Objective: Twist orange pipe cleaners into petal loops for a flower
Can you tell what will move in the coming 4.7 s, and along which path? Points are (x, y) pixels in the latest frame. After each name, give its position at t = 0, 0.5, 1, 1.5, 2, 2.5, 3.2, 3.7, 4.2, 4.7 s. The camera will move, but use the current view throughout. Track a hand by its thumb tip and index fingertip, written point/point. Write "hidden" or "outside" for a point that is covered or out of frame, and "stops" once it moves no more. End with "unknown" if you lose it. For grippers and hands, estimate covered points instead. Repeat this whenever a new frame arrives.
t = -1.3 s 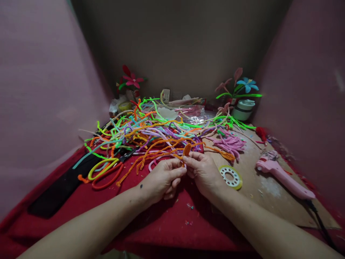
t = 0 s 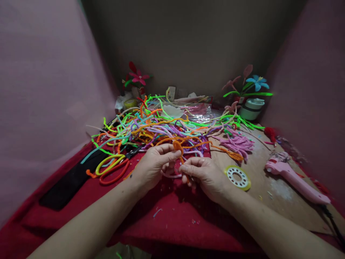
orange pipe cleaner: (180, 153) (179, 154) (190, 158) (196, 148) (188, 140) (190, 143) (191, 145) (193, 145) (192, 144) (189, 149)
left hand: (182, 154)/(180, 155) (184, 157)/(175, 166) (193, 166)/(186, 168) (195, 156)/(189, 161) (184, 146)/(183, 144) (190, 155)/(186, 160) (185, 149)/(186, 153) (184, 155)/(193, 150) (185, 155)/(191, 153) (186, 149)/(181, 156)
right hand: (181, 166)/(184, 173) (177, 172)/(185, 180) (192, 153)/(189, 156) (192, 149)/(192, 155) (183, 143)/(185, 148) (188, 148)/(190, 153) (187, 148)/(191, 154) (191, 147)/(195, 151) (190, 150)/(191, 153) (189, 152)/(186, 155)

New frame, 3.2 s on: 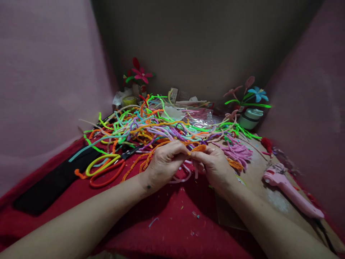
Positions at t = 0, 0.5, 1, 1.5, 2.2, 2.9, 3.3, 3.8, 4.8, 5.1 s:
orange pipe cleaner: (195, 150) (196, 150) (196, 150) (192, 154) (189, 153) (192, 154) (184, 157) (188, 153) (191, 145) (230, 144)
left hand: (188, 154)/(189, 159) (187, 160)/(196, 156) (189, 160)/(194, 158) (189, 154)/(183, 160) (188, 156)/(184, 162) (189, 164)/(187, 163) (179, 146)/(182, 147) (180, 163)/(178, 165) (179, 150)/(178, 150) (216, 140)/(207, 147)
right hand: (191, 153)/(195, 160) (194, 153)/(199, 157) (193, 156)/(194, 159) (192, 157)/(188, 160) (193, 158)/(189, 159) (190, 158)/(194, 161) (190, 156)/(190, 159) (187, 156)/(193, 164) (193, 148)/(193, 152) (176, 177)/(180, 181)

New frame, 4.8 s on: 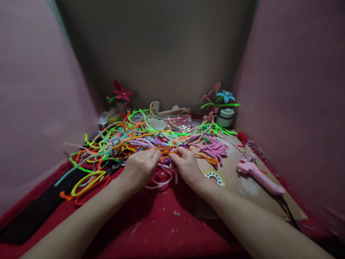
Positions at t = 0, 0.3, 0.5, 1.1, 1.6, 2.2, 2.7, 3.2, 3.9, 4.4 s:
orange pipe cleaner: (166, 151) (196, 145) (207, 148) (207, 156) (207, 156) hidden hidden hidden hidden hidden
orange pipe cleaner: hidden hidden hidden (171, 154) (162, 152) (158, 146) (166, 156) (167, 152) (171, 150) (156, 136)
left hand: (156, 157)/(157, 157) (185, 143)/(180, 150) (199, 146)/(196, 152) (166, 150)/(168, 152) (154, 153)/(156, 154) (151, 148)/(151, 150) (155, 164)/(149, 171) (152, 160)/(143, 167) (151, 162)/(144, 171) (115, 128)/(116, 129)
right hand: (169, 153)/(170, 157) (154, 183)/(160, 185) (154, 189)/(160, 190) (153, 192)/(163, 193) (160, 168)/(168, 179) (163, 157)/(158, 159) (187, 136)/(183, 140) (204, 124)/(199, 124) (213, 120)/(208, 119) (201, 127)/(196, 123)

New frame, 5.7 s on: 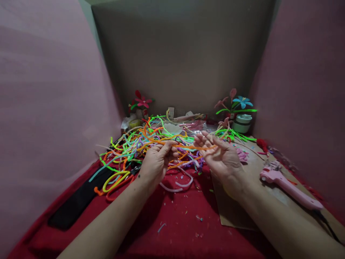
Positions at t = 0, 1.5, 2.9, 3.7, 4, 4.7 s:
orange pipe cleaner: (186, 147) (179, 151) (175, 149) (180, 155) stops
left hand: (173, 142)/(176, 145) (192, 160)/(192, 158) (185, 156)/(184, 164) (187, 159)/(182, 166) (185, 155)/(180, 164) (183, 153)/(181, 158)
right hand: (210, 137)/(208, 132) (186, 162)/(185, 172) (182, 162)/(181, 170) (182, 174)/(180, 179) (179, 171)/(179, 179) (184, 164)/(186, 167)

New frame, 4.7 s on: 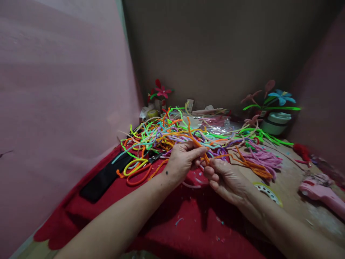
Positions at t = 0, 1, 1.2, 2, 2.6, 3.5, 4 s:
orange pipe cleaner: (203, 151) (203, 150) (202, 149) (196, 152) (197, 156) (192, 163) (191, 160)
left hand: (209, 148)/(206, 154) (210, 149)/(204, 155) (211, 150)/(204, 157) (194, 136)/(188, 146) (199, 143)/(196, 153) (193, 141)/(187, 145) (184, 139)/(180, 144)
right hand: (209, 160)/(210, 164) (206, 165)/(204, 170) (206, 167)/(207, 172) (199, 169)/(206, 179) (200, 170)/(206, 178) (195, 182)/(203, 189) (197, 178)/(204, 184)

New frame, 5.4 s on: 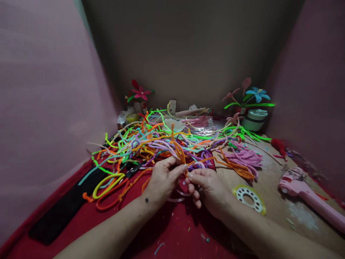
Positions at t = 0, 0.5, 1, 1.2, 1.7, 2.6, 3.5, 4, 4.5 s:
orange pipe cleaner: (182, 157) (181, 158) (181, 159) (180, 159) (184, 165) (188, 165) (187, 165) (183, 174) (183, 182)
left hand: (190, 165)/(186, 171) (189, 165)/(183, 173) (189, 165)/(183, 175) (186, 163)/(182, 169) (188, 167)/(185, 169) (188, 166)/(185, 171) (183, 169)/(189, 171) (187, 182)/(184, 190) (186, 171)/(186, 166)
right hand: (186, 174)/(188, 183) (186, 174)/(186, 187) (189, 179)/(185, 185) (187, 177)/(185, 188) (186, 173)/(185, 180) (189, 172)/(190, 177) (194, 177)/(195, 179) (190, 185)/(193, 192) (194, 174)/(191, 180)

